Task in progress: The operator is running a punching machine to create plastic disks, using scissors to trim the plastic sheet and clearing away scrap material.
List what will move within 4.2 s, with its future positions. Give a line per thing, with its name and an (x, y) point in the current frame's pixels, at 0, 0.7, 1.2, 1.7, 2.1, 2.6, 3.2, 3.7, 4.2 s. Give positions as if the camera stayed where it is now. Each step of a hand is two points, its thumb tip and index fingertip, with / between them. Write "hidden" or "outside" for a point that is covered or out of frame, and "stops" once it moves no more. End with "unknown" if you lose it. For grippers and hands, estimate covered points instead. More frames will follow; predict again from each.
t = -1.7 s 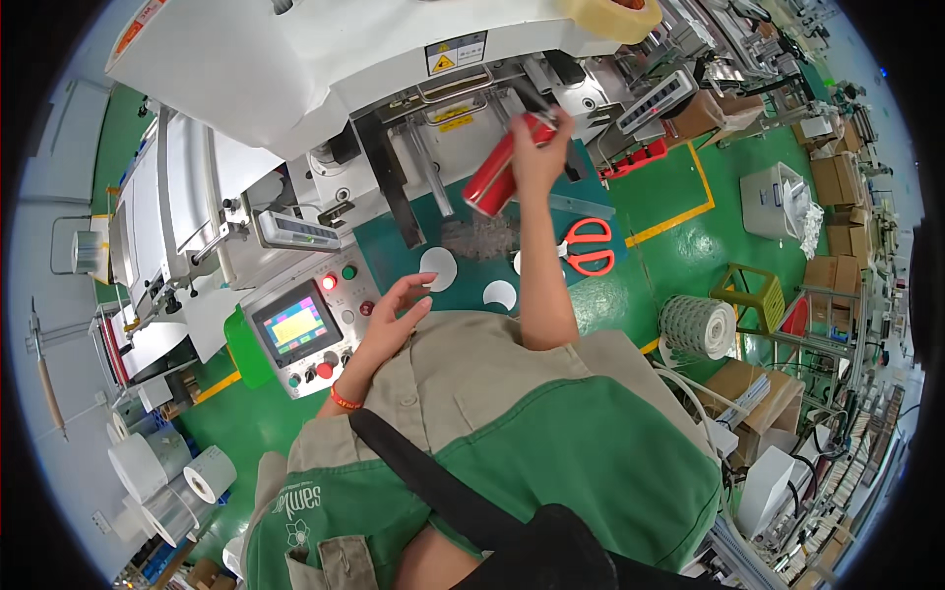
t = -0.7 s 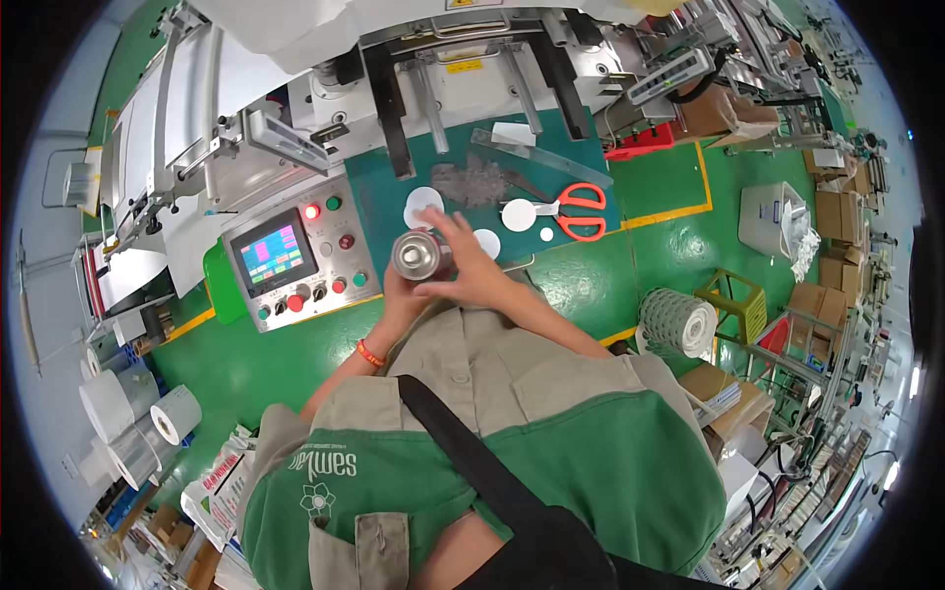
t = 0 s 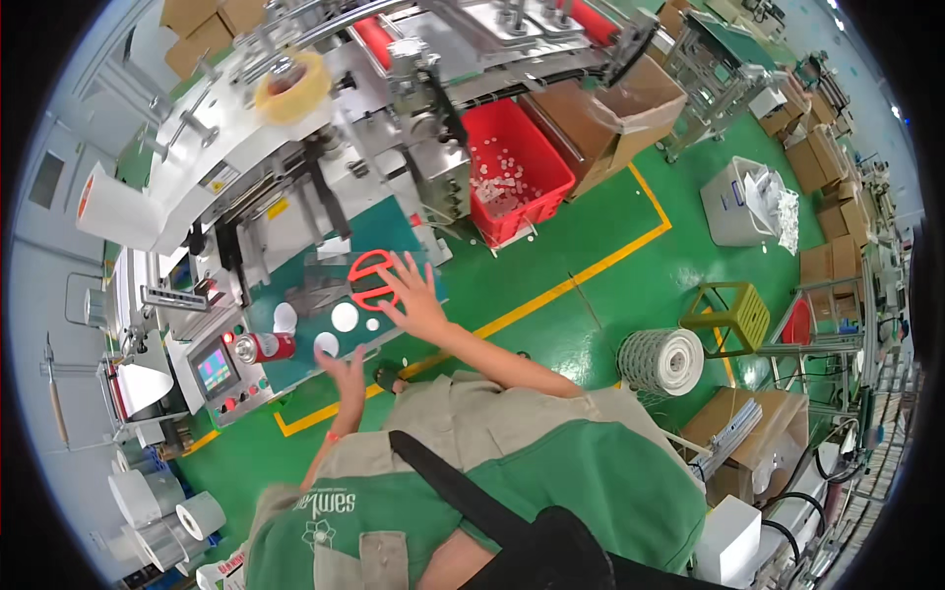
left hand: (359, 346)/(315, 343) (427, 275)/(390, 249) (429, 271)/(397, 242) stops
right hand: (383, 304)/(383, 265) (581, 258)/(577, 253) (592, 249)/(588, 248) (446, 191)/(429, 176) (459, 225)/(447, 217) (445, 229)/(440, 228) (444, 199)/(427, 187) (441, 204)/(424, 181) (451, 206)/(445, 201)

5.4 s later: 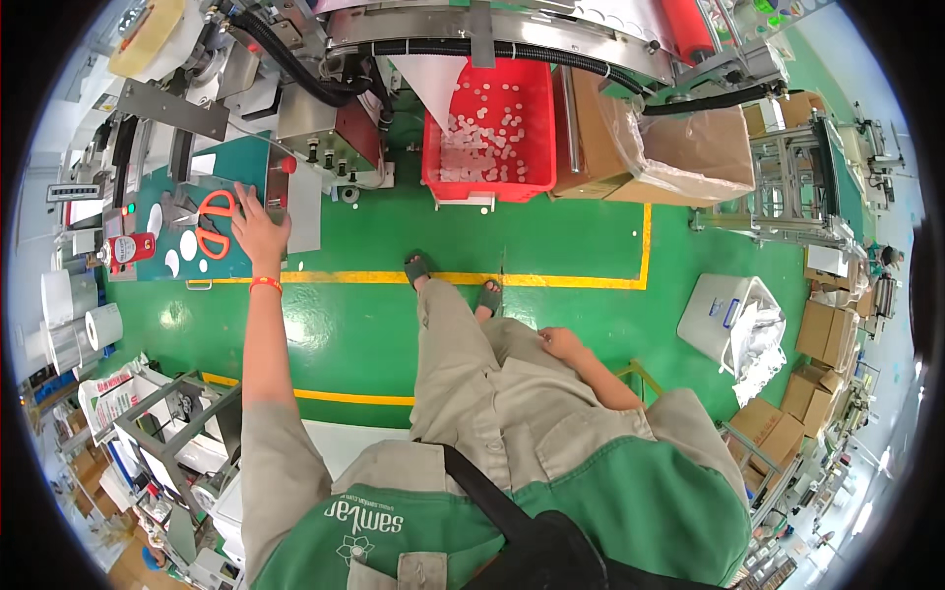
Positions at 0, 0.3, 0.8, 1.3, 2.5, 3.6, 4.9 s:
left hand: (281, 220)/(252, 182) (285, 195)/(249, 166) (282, 195)/(249, 165) (281, 197)/(251, 164) (287, 196)/(255, 162) (283, 204)/(249, 172) (278, 199)/(245, 171)
right hand: (540, 342)/(538, 333) (560, 342)/(560, 336) (556, 341)/(554, 335) (552, 334)/(551, 330) outside (654, 358)/(661, 360) (587, 397)/(588, 394)

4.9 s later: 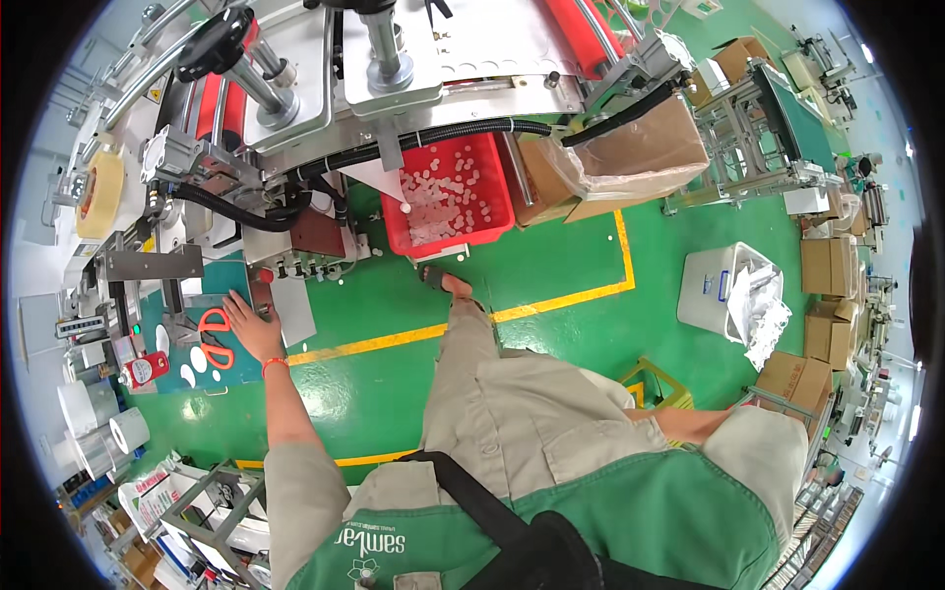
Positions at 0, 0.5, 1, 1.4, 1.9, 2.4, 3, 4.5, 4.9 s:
right hand: (584, 418)/(586, 414) (582, 422)/(583, 418) (595, 441)/(594, 435) (705, 56)/(703, 68) outside outside outside unknown

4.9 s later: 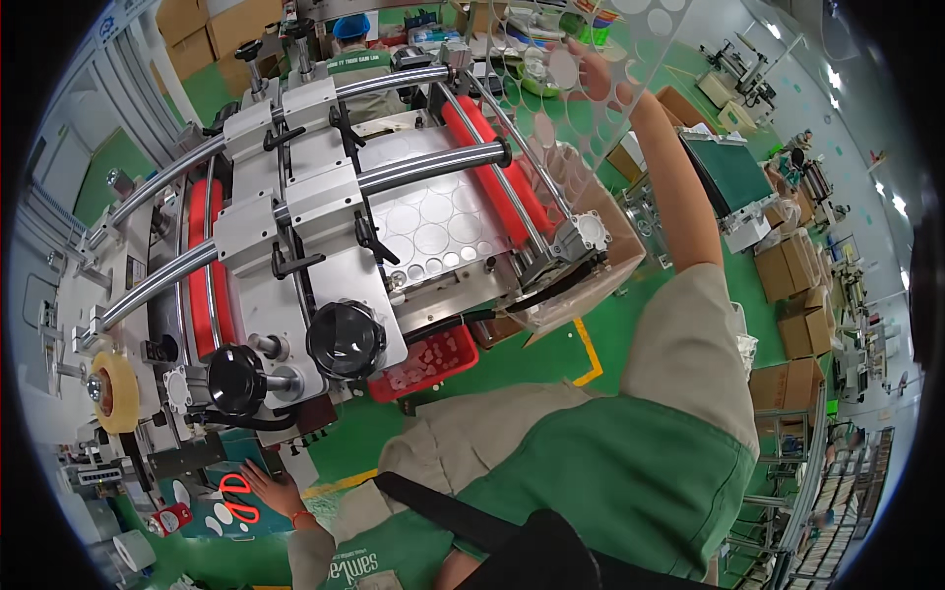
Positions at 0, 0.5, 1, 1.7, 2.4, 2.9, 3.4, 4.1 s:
steel ruler: (226, 466) (226, 466) (226, 466) (279, 465) (359, 456) (562, 371) (699, 201) (601, 189)
right hand: (569, 45)/(550, 50) (568, 107)/(563, 94) (543, 152)/(538, 173) (587, 141)/(590, 120) (459, 472)/(433, 454) (610, 376)/(603, 374) (711, 259)/(695, 261) (620, 228)/(614, 237)

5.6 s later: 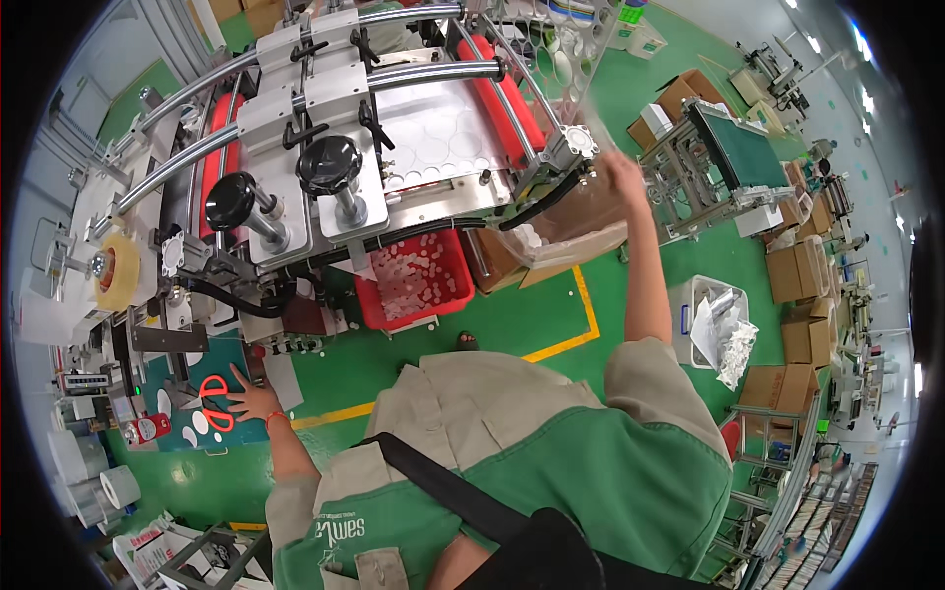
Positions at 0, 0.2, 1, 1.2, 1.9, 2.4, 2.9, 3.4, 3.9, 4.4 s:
steel ruler: (596, 130) (598, 148) (577, 99) (563, 154) (567, 154) (593, 128) (587, 134) (582, 130) (578, 123) (582, 122)
left hand: (260, 380)/(229, 365) (261, 379)/(229, 363) (263, 387)/(227, 369) (265, 390)/(225, 366) (260, 398)/(221, 367) (260, 399)/(221, 369) (271, 396)/(225, 370) unknown
right hand: (606, 153)/(601, 160) (610, 170)/(604, 174) (594, 158)/(586, 161) (573, 174)/(567, 179) (577, 172)/(571, 179) (604, 170)/(596, 174) (601, 171)/(593, 177) (592, 164)/(584, 170) (587, 159)/(580, 163) (595, 151)/(586, 157)

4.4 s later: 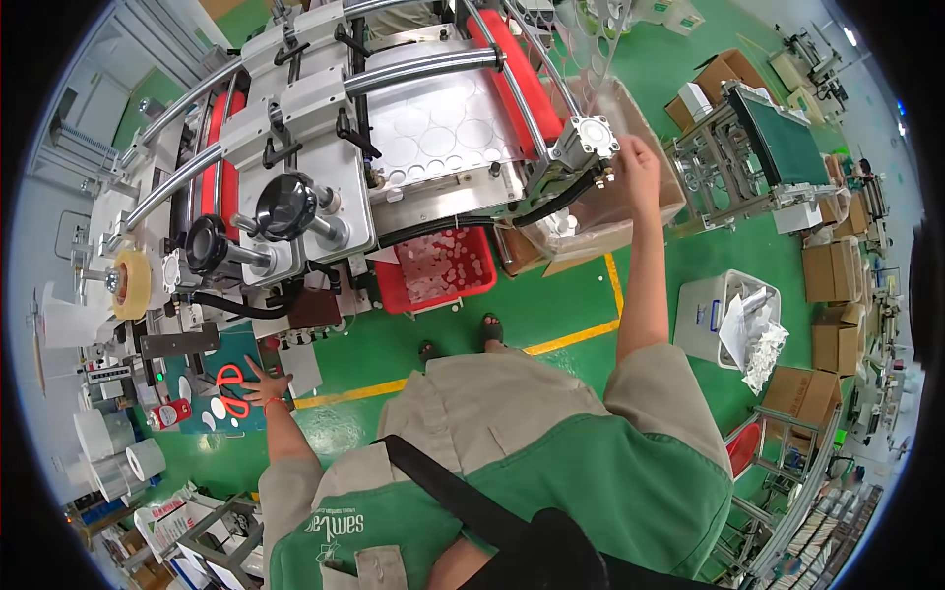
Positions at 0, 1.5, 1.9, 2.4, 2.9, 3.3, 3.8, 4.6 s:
steel ruler: (607, 106) (630, 125) (641, 126) (611, 89) (592, 44) (568, 85) (601, 81) (604, 95)
right hand: (621, 140)/(611, 146) (647, 167)/(639, 175) (652, 161)/(643, 166) (616, 126)/(609, 139) (589, 62)/(588, 69) (572, 97)/(570, 91) (607, 91)/(607, 85) (606, 123)/(604, 109)

